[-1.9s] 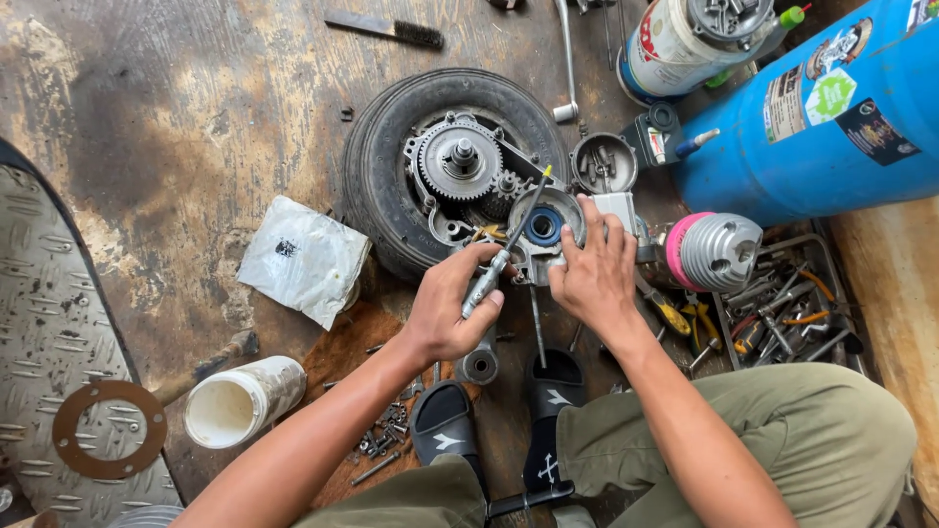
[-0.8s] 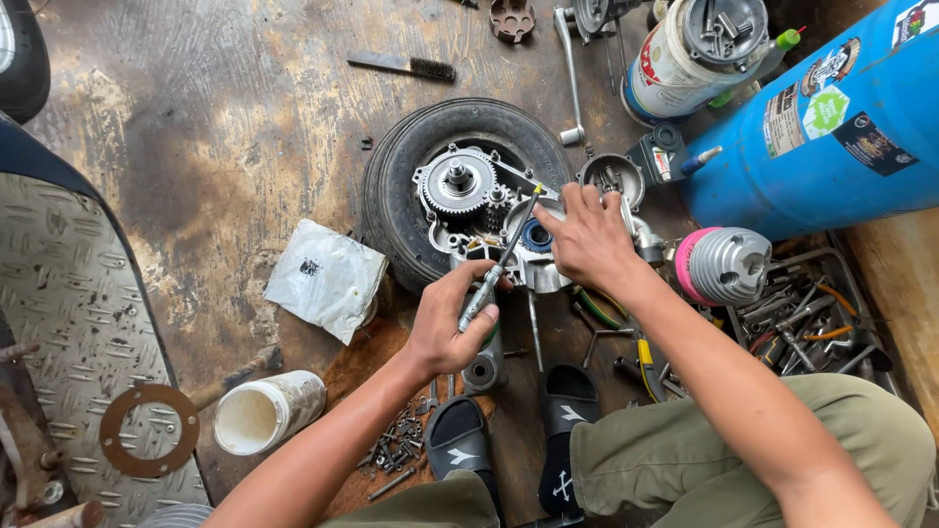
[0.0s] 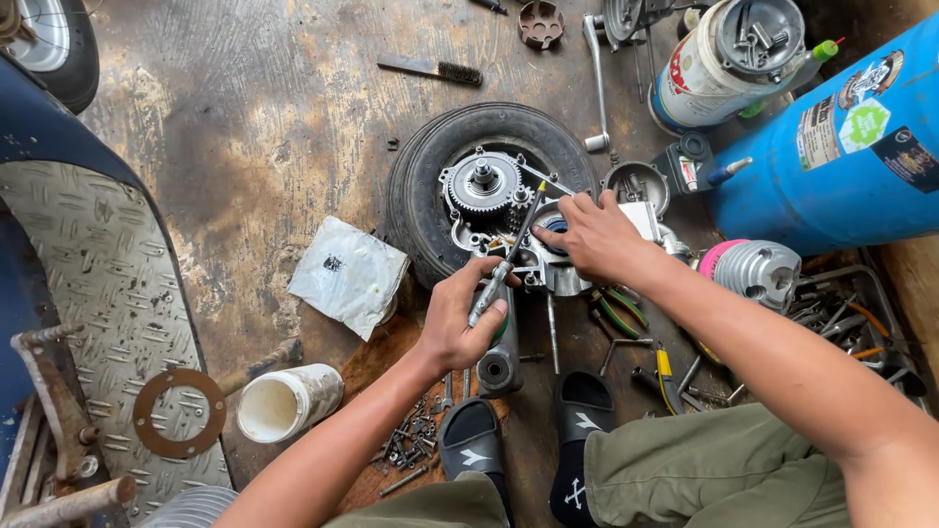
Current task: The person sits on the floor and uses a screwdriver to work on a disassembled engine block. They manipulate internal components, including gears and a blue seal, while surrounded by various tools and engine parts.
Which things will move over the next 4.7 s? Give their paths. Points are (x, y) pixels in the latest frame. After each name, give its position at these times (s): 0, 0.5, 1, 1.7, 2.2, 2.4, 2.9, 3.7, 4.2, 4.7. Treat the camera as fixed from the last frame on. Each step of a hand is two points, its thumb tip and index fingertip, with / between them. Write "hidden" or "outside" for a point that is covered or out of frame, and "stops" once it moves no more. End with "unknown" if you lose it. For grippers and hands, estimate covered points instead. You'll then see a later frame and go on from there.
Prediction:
green oil can with long spout: (491, 290) (494, 289) (491, 288) (493, 291) (495, 290) (494, 289) (489, 286) (459, 279) (345, 298) (399, 315)
left hand: (502, 305)/(510, 268) (503, 305)/(510, 266) (501, 302)/(508, 266) (506, 306)/(512, 264) (508, 305)/(514, 264) (505, 302)/(512, 263) (502, 296)/(507, 252) (469, 287)/(474, 250) (362, 295)/(345, 273) (416, 320)/(391, 301)
right hand: (571, 230)/(540, 231) (578, 239)/(543, 249) (570, 224)/(548, 224) (577, 277)/(588, 238) (555, 277)/(588, 239) (578, 282)/(597, 238) (576, 291)/(585, 254) (573, 302)/(573, 256) (574, 304)/(571, 260) (574, 296)/(574, 255)

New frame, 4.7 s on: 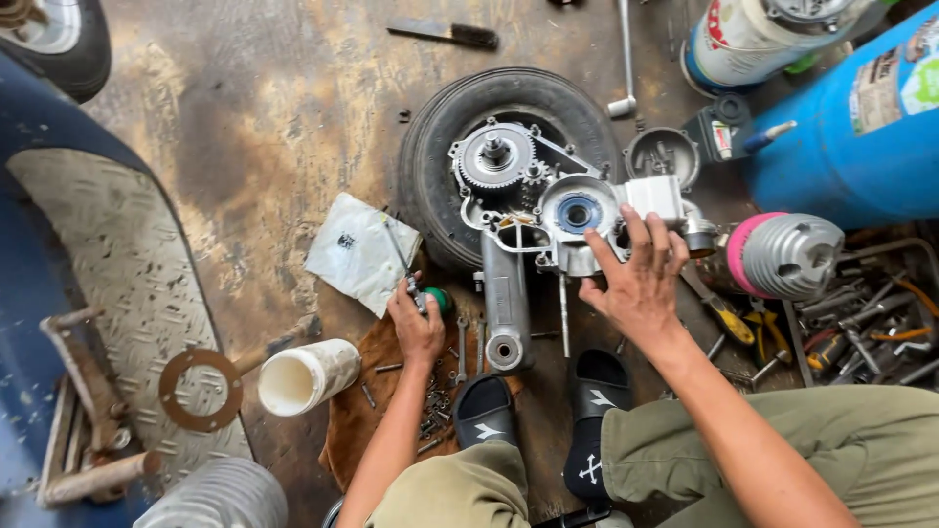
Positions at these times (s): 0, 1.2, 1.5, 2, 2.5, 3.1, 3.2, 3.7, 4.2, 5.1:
open engine block with gears and attached wheel: (533, 188) (523, 184) (524, 190) (530, 184) (539, 190) (566, 179) (557, 176) (531, 180) stops
left hand: (433, 297)/(410, 278) (520, 224)/(514, 192) (507, 232)/(479, 205) (489, 193)/(476, 232) (507, 223)/(478, 222) (525, 220)/(489, 210) (514, 218)/(477, 205) (492, 213)/(455, 197) (495, 199)/(458, 182) (505, 205)/(461, 181)
right hand: (590, 274)/(588, 232) (577, 280)/(575, 227) (582, 284)/(569, 232) (651, 166)/(687, 135) (644, 175)/(706, 139) (685, 195)/(786, 128) (665, 199)/(771, 136) (615, 211)/(696, 163) (620, 240)/(651, 201) (566, 270)/(581, 236)

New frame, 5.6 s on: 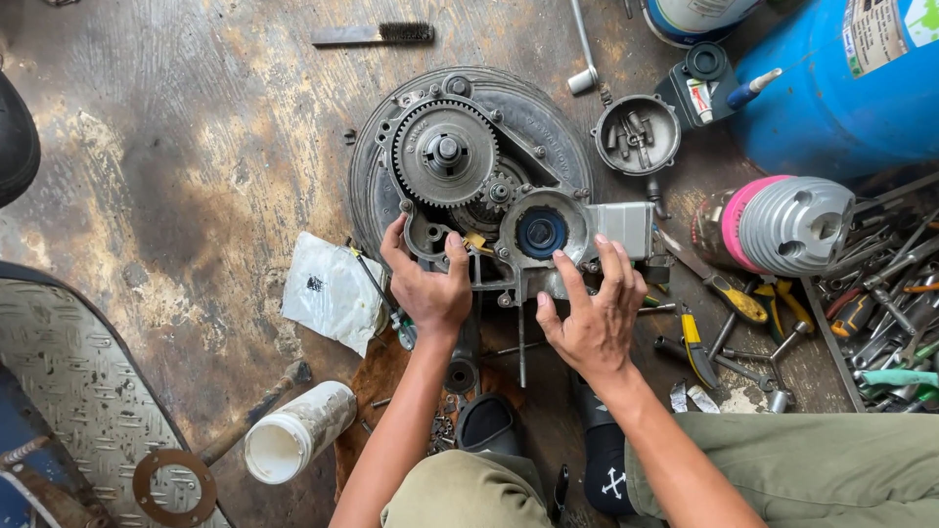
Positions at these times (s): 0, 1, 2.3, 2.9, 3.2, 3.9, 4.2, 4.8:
right hand: (539, 292)/(556, 253) (540, 291)/(551, 257) (545, 294)/(546, 253) (546, 284)/(548, 246) (535, 292)/(544, 254) (534, 277)/(529, 245) (534, 271)/(529, 244) (533, 268)/(526, 239)

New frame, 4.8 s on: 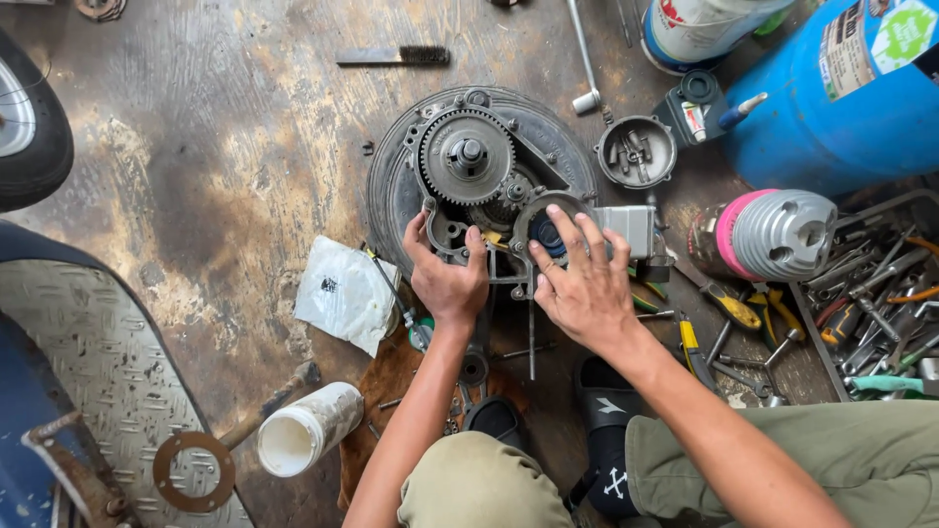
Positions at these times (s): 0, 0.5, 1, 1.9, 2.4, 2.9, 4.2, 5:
right hand: (542, 273)/(535, 246) (543, 271)/(535, 242) (539, 265)/(530, 232) (546, 257)/(533, 228) (544, 249)/(532, 221) (547, 243)/(540, 216) (541, 247)/(537, 219) (545, 238)/(541, 214)

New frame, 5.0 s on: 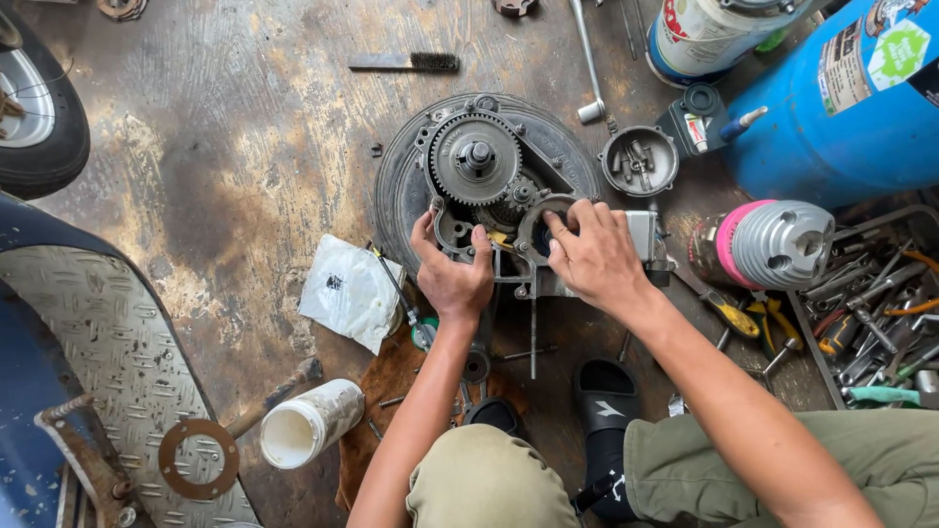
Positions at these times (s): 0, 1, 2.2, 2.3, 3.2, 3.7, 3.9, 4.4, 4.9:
right hand: (550, 240)/(546, 217) (552, 243)/(544, 212) (560, 243)/(561, 211) (562, 239)/(561, 210) (563, 242)/(566, 212) (557, 245)/(556, 214) (555, 245)/(554, 216) stops

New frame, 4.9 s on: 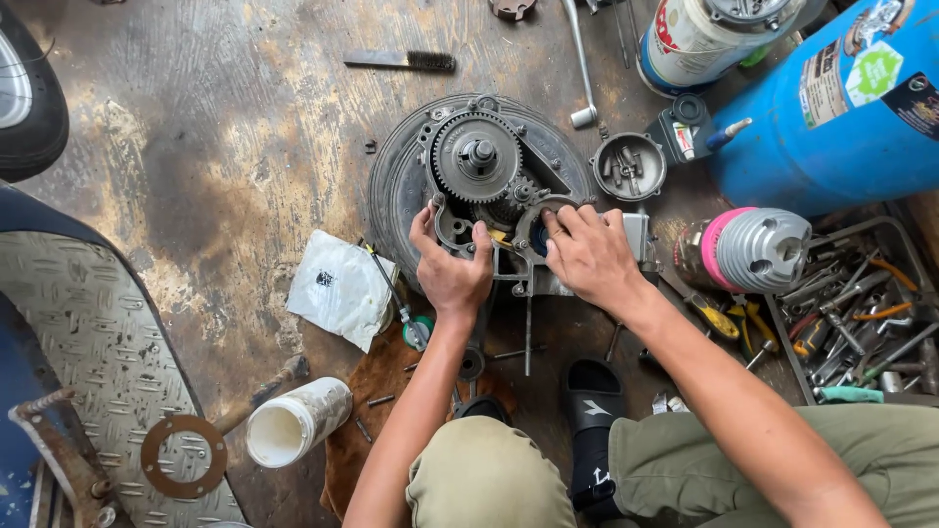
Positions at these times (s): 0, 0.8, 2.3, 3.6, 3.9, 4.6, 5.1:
right hand: (548, 240)/(545, 211) (547, 241)/(547, 216) (543, 243)/(538, 218) (537, 249)/(532, 218) (538, 247)/(530, 220) (542, 240)/(533, 213) (544, 257)/(524, 232)

